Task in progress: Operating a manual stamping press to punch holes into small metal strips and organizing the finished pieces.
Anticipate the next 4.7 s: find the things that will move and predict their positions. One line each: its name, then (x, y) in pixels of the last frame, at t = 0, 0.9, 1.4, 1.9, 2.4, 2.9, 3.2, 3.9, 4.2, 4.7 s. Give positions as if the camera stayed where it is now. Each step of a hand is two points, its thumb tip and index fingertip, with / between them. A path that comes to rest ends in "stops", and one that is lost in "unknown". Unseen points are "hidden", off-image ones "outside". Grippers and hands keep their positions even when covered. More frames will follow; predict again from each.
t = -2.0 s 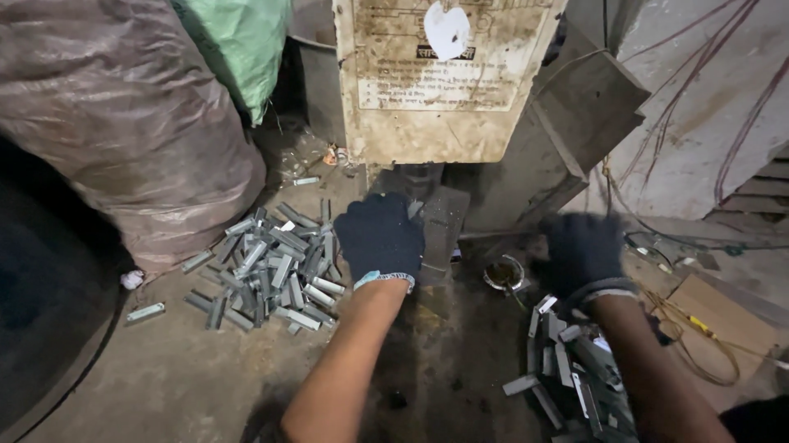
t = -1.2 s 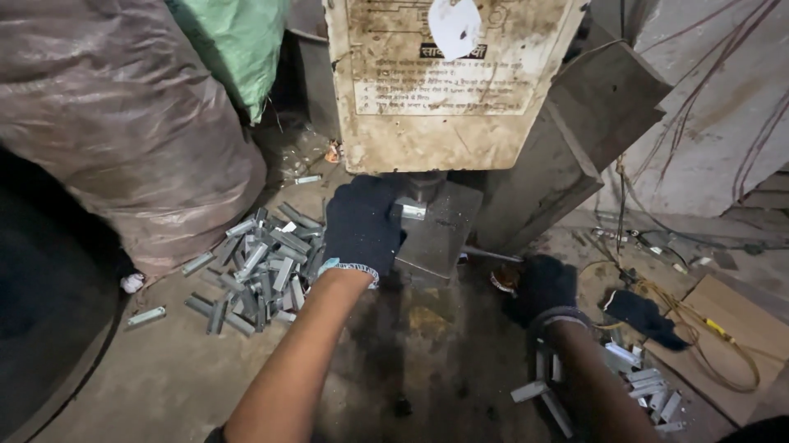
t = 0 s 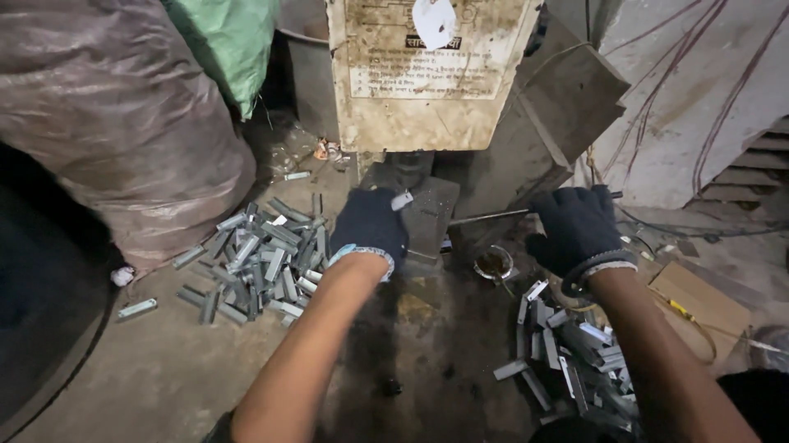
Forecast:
metal press lever rod: (533, 210) (524, 212) (511, 237) (493, 249) (533, 204) stops
small metal strip: (398, 203) (393, 203) (390, 199) (398, 204) (388, 197) (387, 203) (390, 212) (375, 372) (280, 272) hidden
left hand: (397, 211)/(393, 200) (385, 216)/(383, 198) (380, 202)/(383, 183) (390, 213)/(385, 191) (390, 212)/(378, 182) (390, 219)/(375, 182) (390, 231)/(386, 193) (382, 371)/(381, 338) (314, 306)/(296, 282) (384, 247)/(380, 226)
right hand: (532, 241)/(535, 212) (526, 252)/(532, 217) (508, 273)/(519, 245) (484, 271)/(502, 265) (543, 234)/(542, 212) (565, 343)/(564, 334) (571, 341)/(572, 330) (574, 305)/(574, 290) (517, 324)/(510, 311) (448, 270)/(451, 255)

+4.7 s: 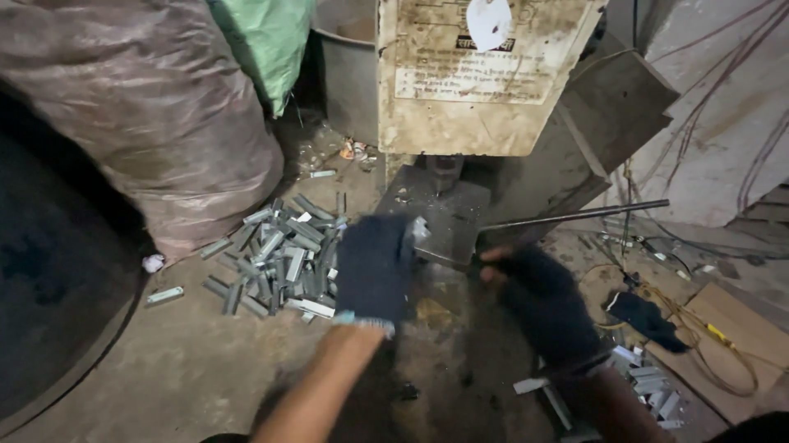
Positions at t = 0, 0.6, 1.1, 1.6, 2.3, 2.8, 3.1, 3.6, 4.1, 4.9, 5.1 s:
metal press lever rod: (573, 215) (545, 241) (531, 247) (517, 257) (566, 219) (568, 221) (557, 236) (531, 249) (518, 260) (568, 221) (545, 240)
small metal strip: (418, 230) (425, 203) (424, 200) (425, 197) (433, 202) (429, 214) (429, 206) (425, 205) stops
left hand: (420, 251)/(417, 229) (423, 214)/(416, 195) (412, 203)/(416, 174) (404, 196)/(415, 176) (430, 221)/(425, 209) (421, 221)/(423, 203) (421, 221)/(419, 205) (419, 216)/(411, 197) (413, 213)/(411, 192) stops
right hand: (485, 278)/(488, 263) (539, 275)/(554, 243) (526, 287)/(541, 258) (524, 293)/(532, 265) (560, 247)/(575, 224) (565, 246)/(575, 218) (557, 265)/(566, 239) (527, 284)/(544, 260) (524, 290)/(533, 265) (571, 248)/(581, 228) (552, 266)/(561, 244)

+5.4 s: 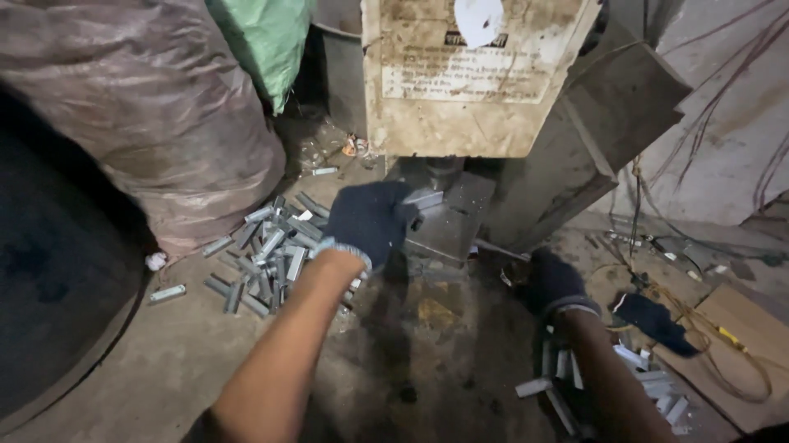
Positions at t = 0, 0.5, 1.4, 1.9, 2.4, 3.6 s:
metal press lever rod: (518, 255) (527, 256) (573, 224) stops
small metal strip: (423, 202) (422, 205) (424, 205) (382, 219) hidden (426, 211)
left hand: (415, 207)/(409, 189) (413, 211)/(410, 194) (416, 214)/(417, 199) (393, 226)/(384, 181) (408, 203)/(361, 152) (434, 216)/(420, 194)
right hand: (517, 282)/(531, 263) (529, 278)/(542, 265) (578, 258)/(585, 225) (576, 254)/(584, 221) (574, 255)/(578, 224) (568, 264)/(578, 231)

